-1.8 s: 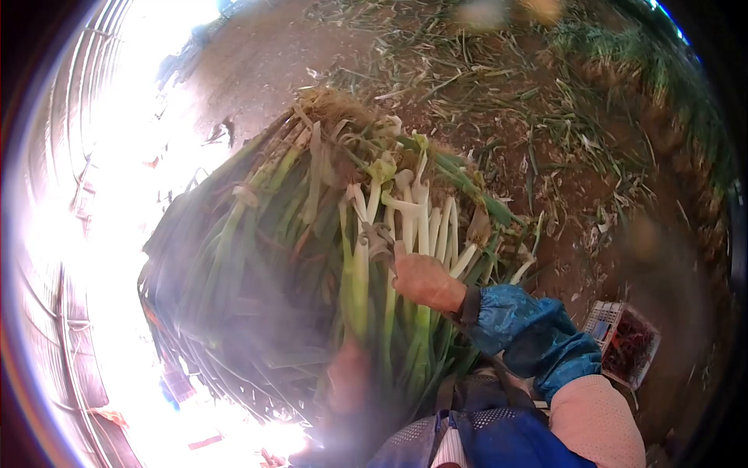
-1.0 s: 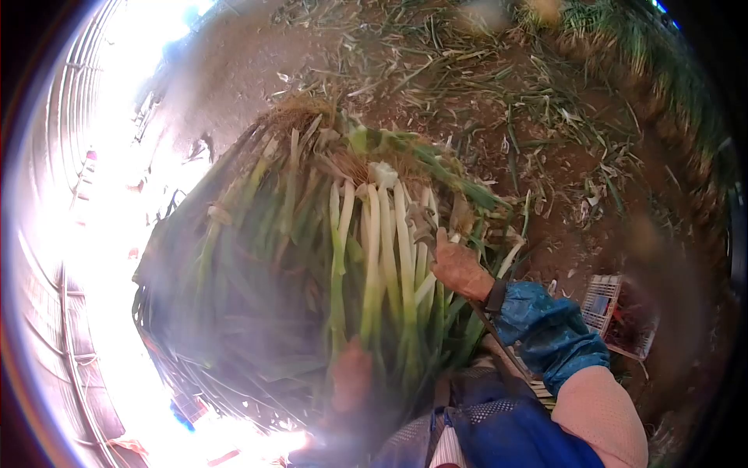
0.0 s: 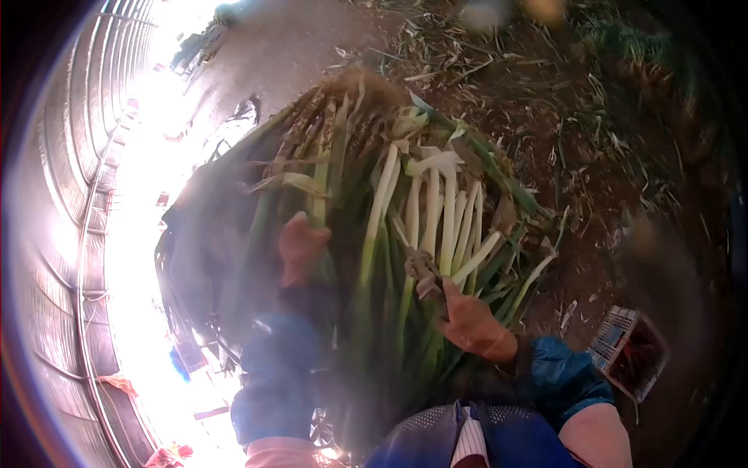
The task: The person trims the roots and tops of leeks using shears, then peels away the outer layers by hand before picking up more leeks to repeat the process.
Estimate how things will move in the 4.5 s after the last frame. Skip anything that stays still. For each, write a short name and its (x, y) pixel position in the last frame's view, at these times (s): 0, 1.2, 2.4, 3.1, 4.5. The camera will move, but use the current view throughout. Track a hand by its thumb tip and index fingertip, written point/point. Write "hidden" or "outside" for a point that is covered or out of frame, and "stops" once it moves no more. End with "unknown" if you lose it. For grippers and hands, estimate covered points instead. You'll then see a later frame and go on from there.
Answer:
metal hand tool with thin tip: (422, 269) (393, 242) (415, 213) (447, 223) (427, 239)
leek: (317, 211) (349, 222) (380, 275) (413, 273) (408, 257)
leek: hidden (348, 263) (348, 263) (348, 263) (384, 253)
left hand: (323, 231)/(306, 226) (359, 247)/(347, 241) (383, 313)/(373, 295) (407, 312)/(401, 294) (367, 280)/(358, 255)
right hand: (439, 321)/(449, 280) (421, 296)/(425, 257) (430, 250)/(437, 229) (448, 277)/(452, 245) (435, 287)/(449, 251)

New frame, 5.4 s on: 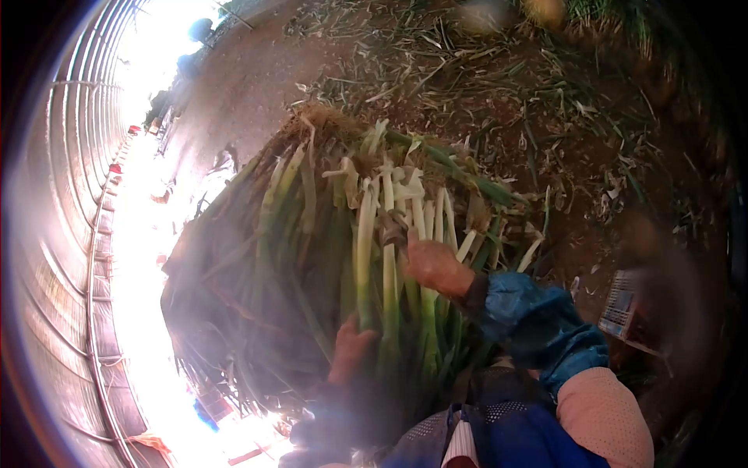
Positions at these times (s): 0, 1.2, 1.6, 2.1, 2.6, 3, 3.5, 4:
metal hand tool with thin tip: (394, 230) (370, 310) (368, 309) (361, 315) (350, 285) (347, 251) (387, 243) (396, 225)
leek: (363, 292) (336, 273) (336, 273) (336, 273) (336, 273) (336, 273) hidden hidden
leek: hidden (295, 257) (302, 262) (302, 271) (307, 276) (324, 294) (333, 285) (357, 299)
left hand: (372, 334)/(365, 315) (319, 279)/(308, 276) (321, 281)/(311, 265) (329, 288)/(304, 269) (332, 301)/(317, 290) (350, 325)/(333, 312) (361, 323)/(347, 303) (377, 344)/(364, 322)
right hand: (411, 258)/(417, 240) (404, 353)/(401, 312) (401, 349)/(397, 310) (399, 351)/(393, 314) (388, 325)/(385, 287) (380, 289)/(380, 258) (409, 282)/(416, 256) (414, 265)/(419, 230)

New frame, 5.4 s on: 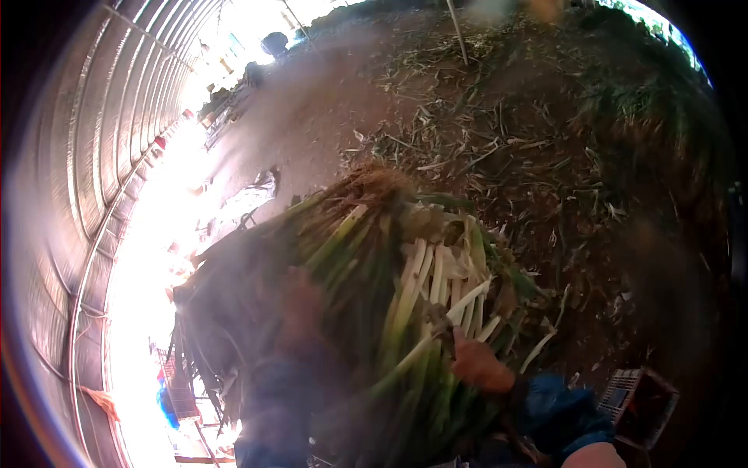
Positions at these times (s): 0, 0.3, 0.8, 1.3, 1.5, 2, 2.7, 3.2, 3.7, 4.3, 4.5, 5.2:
metal hand tool with thin tip: (438, 321) (438, 337) (421, 347) (412, 362) (403, 372) (391, 355) (405, 349) (418, 318) (417, 344) (417, 310) (421, 334) (432, 326)
leek: (313, 263) (328, 274) (365, 310) (359, 324) (356, 322) (357, 314) (376, 298) (376, 327) (377, 342) (383, 365) (387, 367) (397, 365)
left hand: (320, 289)/(308, 272) (316, 298)/(307, 291) (369, 322)/(367, 316) (351, 324)/(354, 323) (346, 322)/(347, 316) (339, 324)/(337, 306) (369, 317)/(359, 309) (370, 349)/(362, 335) (372, 367)/(365, 348) (372, 397)/(375, 382) (373, 397)/(376, 385) (397, 393)/(396, 381)
right hand: (445, 363)/(455, 332) (446, 381)/(462, 347) (432, 388)/(444, 355) (429, 403)/(436, 366) (424, 410)/(429, 374) (411, 392)/(418, 361) (428, 385)/(434, 357) (436, 357)/(442, 331) (440, 379)/(445, 348) (431, 350)/(439, 320) (439, 368)/(444, 340) (450, 359)/(459, 327)

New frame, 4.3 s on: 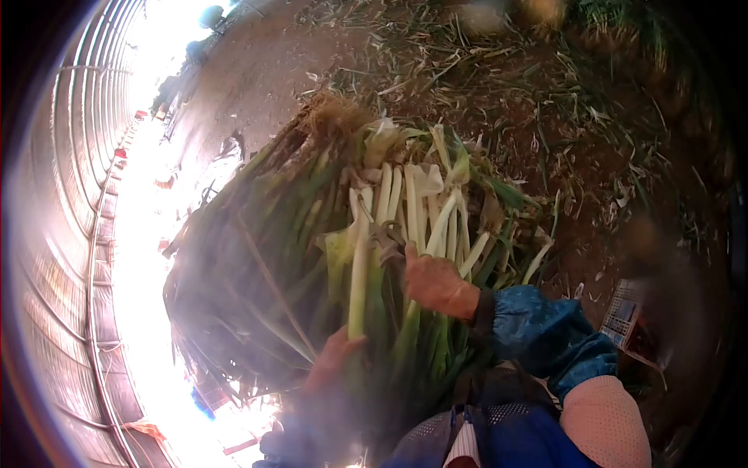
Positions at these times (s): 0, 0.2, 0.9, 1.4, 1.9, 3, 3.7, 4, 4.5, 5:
metal hand tool with thin tip: (387, 242) (396, 269) (406, 257) (415, 264) (412, 272) (393, 298) (380, 271) (369, 306) (391, 245) (407, 258)
leek: hidden hidden hidden hidden (236, 230) (312, 255) (326, 243) (330, 245) (346, 279) (362, 289)
left hand: (359, 348)/(360, 330) (363, 346)/(364, 332) (384, 340)/(382, 325) (257, 252)/(241, 229) (244, 240)/(239, 236) (338, 277)/(328, 276) (315, 261)/(307, 261) (318, 259)/(312, 261) (343, 311)/(325, 304) (359, 319)/(355, 312)
right hand: (411, 284)/(415, 249) (423, 305)/(423, 271) (434, 293)/(438, 254) (436, 300)/(438, 266) (437, 319)/(440, 278) (429, 342)/(429, 306) (406, 323)/(410, 282) (402, 341)/(406, 305) (411, 293)/(418, 263) (433, 296)/(435, 267)

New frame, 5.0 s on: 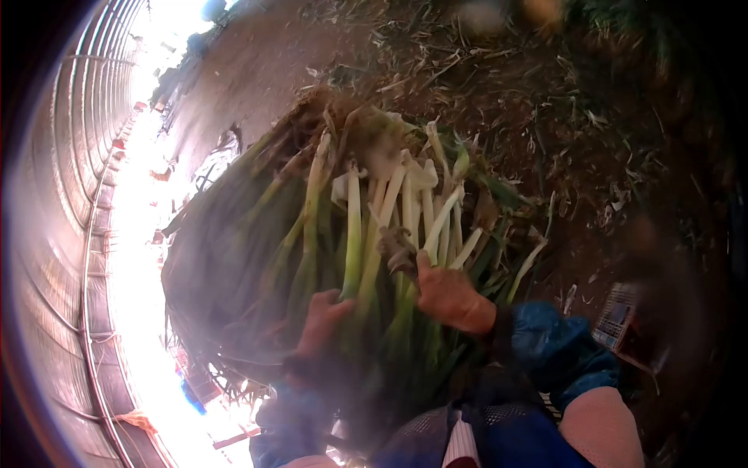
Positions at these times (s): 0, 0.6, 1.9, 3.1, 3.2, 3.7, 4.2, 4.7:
metal hand tool with thin tip: (399, 249) (407, 217) (353, 268) (399, 218) (372, 263) (378, 273) (366, 295) (386, 277)
leek: (352, 275) (380, 281) (359, 248) stops
leek: (310, 240) (310, 240) (311, 234) (352, 268) (349, 269) (335, 274) stops
leek: hidden hidden hidden (301, 261) (301, 261) (317, 239) (318, 251) (340, 250)
left hand: (350, 309)/(346, 303) (381, 331)/(374, 321) (325, 267)/(306, 258) (355, 314)/(351, 306) (360, 310)/(354, 303) (312, 256)/(309, 255) (312, 271)/(313, 256) (337, 263)/(333, 267)
right hand: (424, 288)/(426, 259) (420, 251)/(423, 217) (387, 310)/(388, 271) (413, 264)/(420, 237) (401, 295)/(407, 265) (405, 315)/(407, 277) (398, 332)/(399, 299) (413, 322)/(417, 284)

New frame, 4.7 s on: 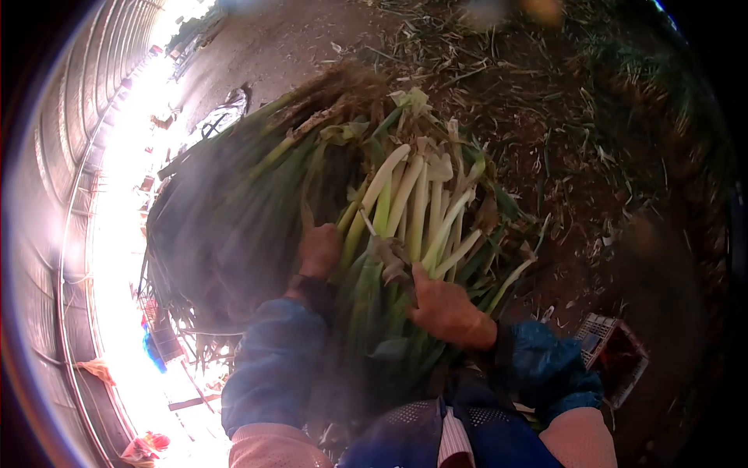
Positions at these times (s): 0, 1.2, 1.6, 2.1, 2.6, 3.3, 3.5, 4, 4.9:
metal hand tool with thin tip: (392, 257) (398, 202) (400, 181) (420, 217) (393, 211) (388, 238) (390, 262) (370, 288) (370, 232)
leek: (345, 222) (337, 246) (347, 264) (367, 219) (349, 234) (349, 234) (349, 234) (349, 234) hidden
leek: (259, 167) (259, 167) (259, 167) (259, 167) (270, 155) (339, 215) (335, 220) (332, 232) (334, 205)
left hand: (337, 236)/(331, 239) (329, 276)/(323, 262) (334, 292)/(329, 281) (382, 256)/(357, 231) (278, 170)/(280, 169) (337, 232)/(330, 220) (325, 234)/(331, 227) (328, 250)/(329, 235) (337, 230)/(329, 222)
right hand: (412, 307)/(421, 270) (415, 239)/(422, 217) (417, 213)/(424, 193) (436, 255)/(447, 226) (406, 253)/(415, 228) (403, 287)/(415, 248) (409, 311)/(420, 272) (398, 336)/(403, 295) (393, 273)/(402, 246)

